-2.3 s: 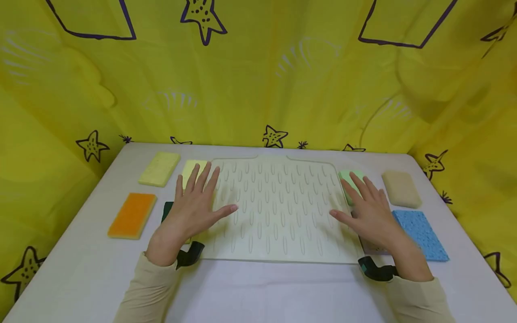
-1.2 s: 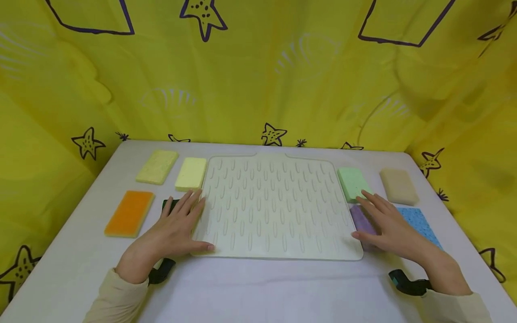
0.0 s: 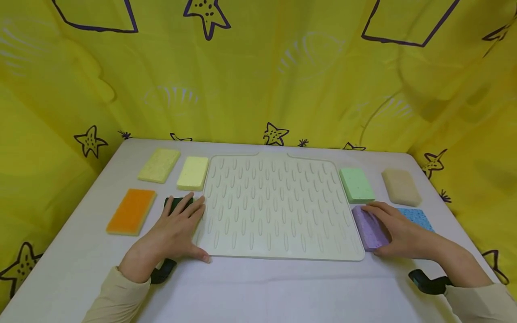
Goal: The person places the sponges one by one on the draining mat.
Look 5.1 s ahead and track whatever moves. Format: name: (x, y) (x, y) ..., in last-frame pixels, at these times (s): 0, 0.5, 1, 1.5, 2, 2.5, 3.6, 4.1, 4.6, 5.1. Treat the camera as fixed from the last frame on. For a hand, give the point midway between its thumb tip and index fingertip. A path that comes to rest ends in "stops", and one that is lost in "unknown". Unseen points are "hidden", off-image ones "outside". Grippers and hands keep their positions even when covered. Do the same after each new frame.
purple sponge: (371, 227) (372, 222) (352, 216) (329, 214) (305, 215) (284, 218) (238, 225) (222, 225) stops
right hand: (371, 230) (368, 224) (349, 217) (326, 216) (303, 217) (281, 220) (235, 226) (219, 227) (214, 227) (214, 225)

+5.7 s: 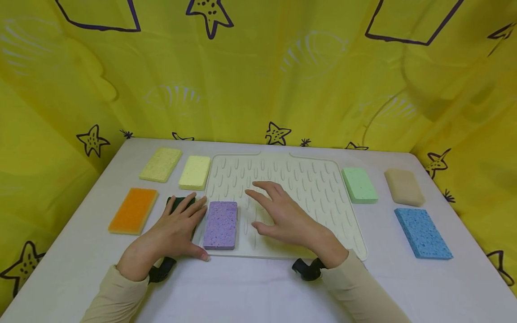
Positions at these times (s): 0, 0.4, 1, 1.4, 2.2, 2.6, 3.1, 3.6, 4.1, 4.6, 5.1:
blue sponge: (423, 233) (423, 233) (423, 233) (423, 233) (423, 233) (423, 233) (423, 233) (423, 233) (421, 233) (420, 233) (411, 229)
right hand: (253, 207) (276, 205) (313, 203) (332, 209) (375, 218) (389, 221) (398, 225) (403, 226) (408, 226) (408, 227) (401, 222)

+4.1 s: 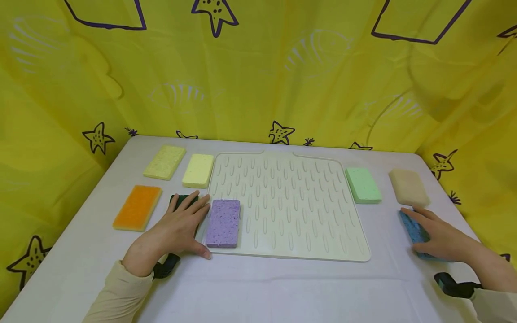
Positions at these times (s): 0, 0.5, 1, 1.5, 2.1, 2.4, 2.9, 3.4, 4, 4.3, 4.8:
blue sponge: (426, 234) (425, 235) (416, 230) (406, 225) (392, 220) (385, 220) (375, 217) (367, 215) (353, 214) (339, 215) (320, 215)
right hand: (412, 228) (412, 228) (405, 223) (395, 218) (383, 219) (375, 220) (367, 223) (359, 221) (344, 219) (330, 220) (312, 220)

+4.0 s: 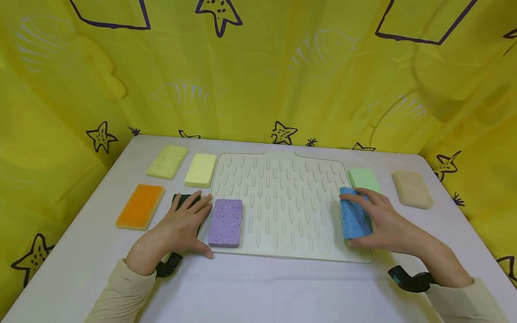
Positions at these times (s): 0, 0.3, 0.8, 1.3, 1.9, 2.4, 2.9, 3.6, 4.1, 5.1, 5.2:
blue sponge: (356, 214) (342, 215) (324, 215) (307, 217) (288, 219) (275, 222) (267, 222) stops
right hand: (347, 220) (332, 221) (314, 220) (296, 222) (278, 225) (264, 227) (256, 224) (259, 226) (280, 216) (333, 199) (334, 198)

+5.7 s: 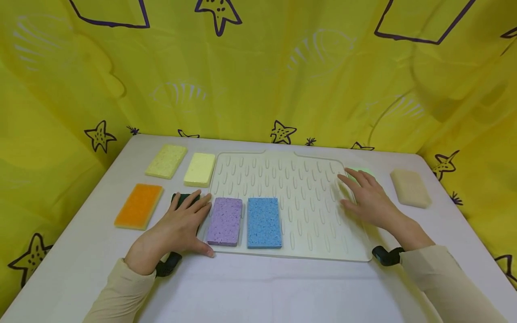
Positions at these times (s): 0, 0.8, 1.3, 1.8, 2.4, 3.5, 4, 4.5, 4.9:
mint green sponge: (364, 178) (364, 178) (363, 184) (364, 185) (365, 185) (356, 190) (346, 194) (334, 199) (326, 202)
right hand: (345, 189) (351, 184) (355, 184) (356, 183) (358, 182) (349, 185) (340, 190) (330, 195) (320, 199)

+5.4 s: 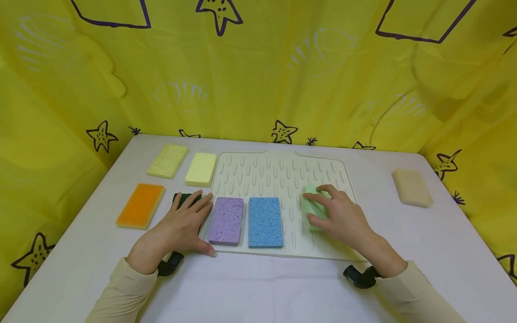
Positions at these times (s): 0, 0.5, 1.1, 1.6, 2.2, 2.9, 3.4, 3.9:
mint green sponge: (317, 208) (307, 215) (304, 219) stops
right hand: (312, 205) (301, 212) (294, 217) (290, 222) (293, 215) (333, 187) (357, 183) (379, 181)

